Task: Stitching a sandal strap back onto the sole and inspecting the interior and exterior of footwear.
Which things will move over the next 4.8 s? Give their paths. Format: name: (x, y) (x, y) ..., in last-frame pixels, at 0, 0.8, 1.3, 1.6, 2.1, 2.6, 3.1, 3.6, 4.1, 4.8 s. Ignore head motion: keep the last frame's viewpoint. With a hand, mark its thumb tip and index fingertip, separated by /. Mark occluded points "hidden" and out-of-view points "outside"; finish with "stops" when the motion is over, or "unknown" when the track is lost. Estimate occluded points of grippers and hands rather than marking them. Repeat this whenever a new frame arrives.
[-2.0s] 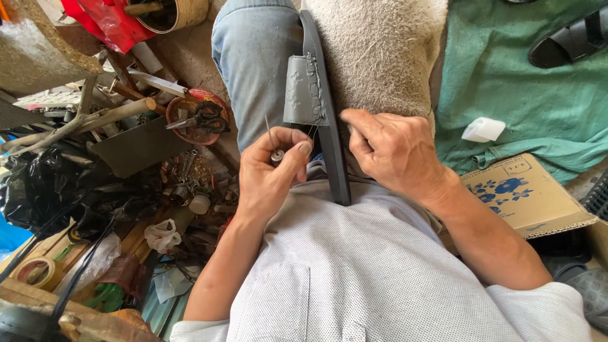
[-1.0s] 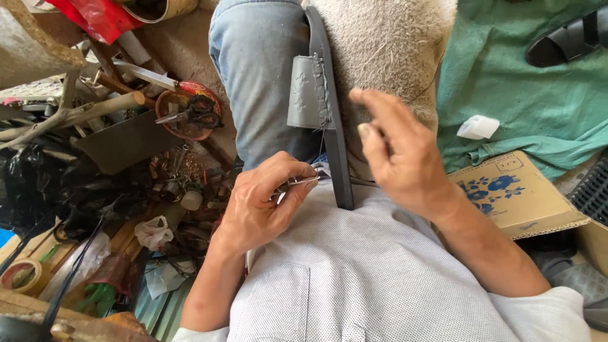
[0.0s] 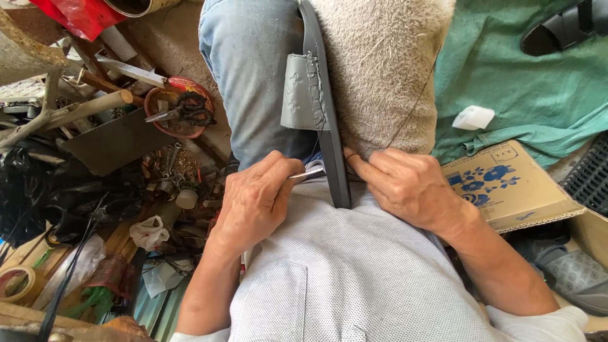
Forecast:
gray slide sandal with black sole: (320, 103) (330, 99) (373, 132) (374, 124) (375, 120) (323, 118) (332, 112) (334, 114) (335, 110) (440, 73)
stitching awl: (293, 178) (245, 167) (303, 141) (305, 134) (304, 128) (259, 144) (259, 136) (259, 138) (260, 143) (244, 101)
black thread: (409, 116) (438, 98) (439, 134) (438, 124) (443, 115) (396, 87) (372, 78) stops
left hand: (299, 172)/(302, 176) (273, 157)/(265, 132) (349, 164)/(336, 116) (351, 152)/(334, 112) (352, 145)/(336, 103) (305, 154)/(260, 155) (307, 140)/(280, 126) (307, 144)/(281, 120) (315, 146)/(277, 139) (270, 71)/(274, 75)
right hand: (361, 168)/(348, 163) (348, 177)/(358, 128) (429, 173)/(435, 141) (426, 168)/(437, 128) (431, 161)/(441, 118) (378, 131)/(388, 90) (350, 153)/(383, 127) (365, 142)/(362, 131) (383, 130)/(378, 104) (478, 122)/(469, 77)

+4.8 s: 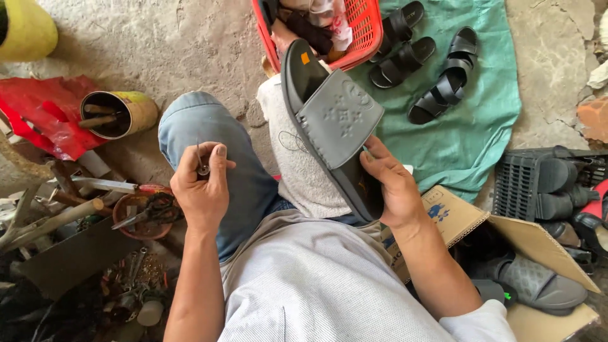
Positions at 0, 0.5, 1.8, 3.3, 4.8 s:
gray slide sandal with black sole: (334, 131) (353, 119) (310, 123) (310, 123) (306, 118)
stitching awl: (202, 167) (201, 170) (267, 174) (245, 160) (248, 159)
left hand: (219, 144)/(223, 148) (216, 146)/(222, 150) (289, 171)/(299, 149) (226, 145)/(280, 143) (226, 143)/(281, 143)
right hand: (363, 152)/(350, 129) (372, 149)/(357, 129) (290, 218)/(293, 177) (330, 118)/(357, 73) (328, 110)/(355, 63)

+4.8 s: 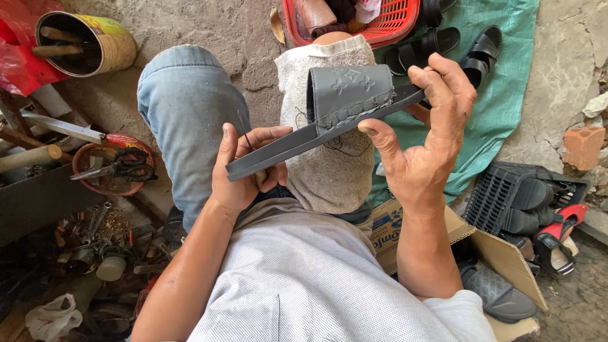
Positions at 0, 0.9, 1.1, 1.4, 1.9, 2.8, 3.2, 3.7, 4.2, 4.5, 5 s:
gray slide sandal with black sole: (333, 119) (335, 122) (341, 129) (344, 139) (343, 144) (339, 140) (353, 127) (351, 138) (271, 150) (260, 153) (264, 153)
stitching awl: (250, 147) (251, 151) (253, 155) (252, 150) (250, 152) hidden hidden (249, 227) (206, 199) (215, 216) (233, 219)
left hand: (228, 124)/(291, 134) (239, 128)/(292, 135) (248, 133)/(291, 134) (243, 131)/(290, 135) (244, 136)/(288, 135) (251, 205)/(277, 156) (294, 221)/(282, 165) (269, 206)/(289, 201) (214, 202)/(216, 178) (215, 224)/(222, 203) (247, 205)/(251, 191)
right hand: (367, 123)/(413, 72) (371, 128)/(416, 78) (376, 137)/(419, 89) (391, 149)/(423, 114) (423, 152)/(423, 124) (421, 134)/(420, 101) (366, 191)/(383, 140) (377, 183)/(368, 142) (283, 202)/(295, 164) (269, 205)/(283, 168) (291, 193)/(285, 168)

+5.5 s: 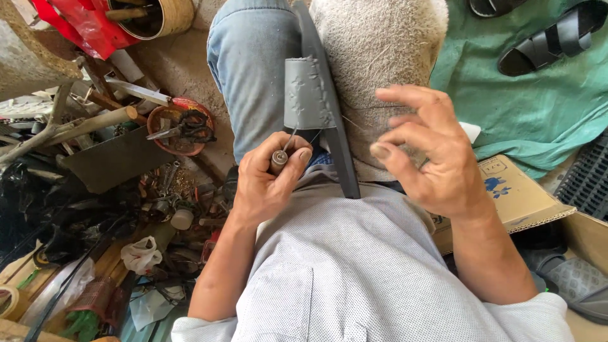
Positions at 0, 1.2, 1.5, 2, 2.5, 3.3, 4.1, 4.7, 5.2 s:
gray slide sandal with black sole: (321, 100) (318, 97) (318, 94) (313, 97) (317, 90) (315, 87) (312, 85) (307, 94) (309, 108)
stitching awl: (280, 156) (285, 162) (288, 154) (288, 149) (302, 137) (314, 133) (314, 132) (290, 139) (278, 160)
black thread: (312, 140) (371, 111) (371, 111) (371, 111) (371, 111) (371, 111) (371, 111) (371, 111) (364, 124)
left hand: (305, 150)/(304, 160) (281, 173)/(305, 149) (268, 170)/(307, 143) (272, 167)/(307, 138) (285, 144)/(321, 129) (289, 141)/(330, 125) (303, 141)/(329, 122) (293, 139)/(299, 132) (290, 153)/(291, 150)
right hand: (376, 147)/(376, 150) (323, 147)/(350, 125) (323, 145)/(354, 142) (322, 147)/(348, 132) (325, 140)/(351, 139) (331, 134)/(354, 130) (331, 133)/(354, 118) (331, 160)/(348, 120) unknown

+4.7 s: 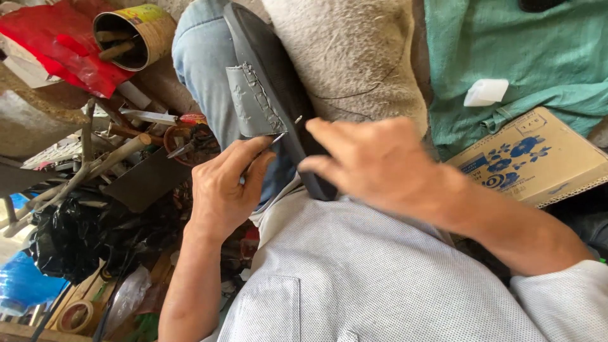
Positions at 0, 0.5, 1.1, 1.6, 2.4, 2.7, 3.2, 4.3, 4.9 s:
gray slide sandal with black sole: (275, 100) (283, 110) stops
stitching awl: (261, 152) (255, 175) (277, 157) (268, 155) (226, 196) (235, 189) (271, 185) (264, 166) (262, 177)
black thread: (356, 93) (349, 113) (339, 137) (381, 86) (322, 143) (349, 167) (375, 118) (326, 128) (322, 126)
left hand: (264, 151)/(268, 143) (263, 166)/(267, 162) (285, 162)/(274, 168) (283, 167)/(258, 171) (260, 192)/(225, 207) (256, 176)/(243, 199) (277, 178)/(266, 196) (270, 153)/(275, 173) (282, 166)/(286, 163)

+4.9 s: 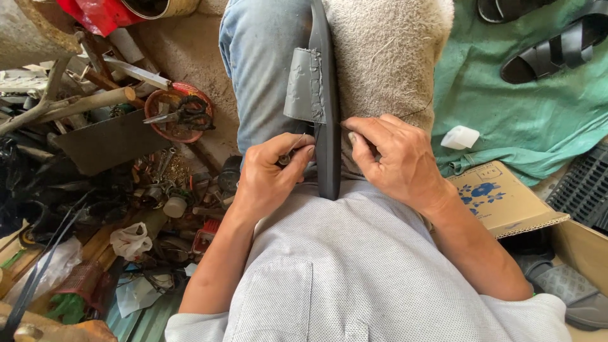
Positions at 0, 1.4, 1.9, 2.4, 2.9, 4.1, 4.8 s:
stitching awl: (287, 156) (288, 169) (281, 153) (278, 157) (286, 158) (291, 176) (292, 171)
black thread: (342, 125) (327, 141) (415, 107) (416, 105) (420, 105) (401, 114) (402, 131)
left hand: (310, 149)/(315, 147) (305, 152)/(318, 146) (307, 140)/(317, 140) (307, 147)/(310, 144) (315, 149)/(319, 149) (314, 168)/(319, 173) (312, 164)/(314, 171)
right hand: (354, 133)/(343, 125) (345, 141)/(337, 129) (350, 130)/(346, 117) (355, 131)/(343, 118) (367, 160)/(346, 149) (362, 156)/(342, 148) (372, 179)/(348, 165)

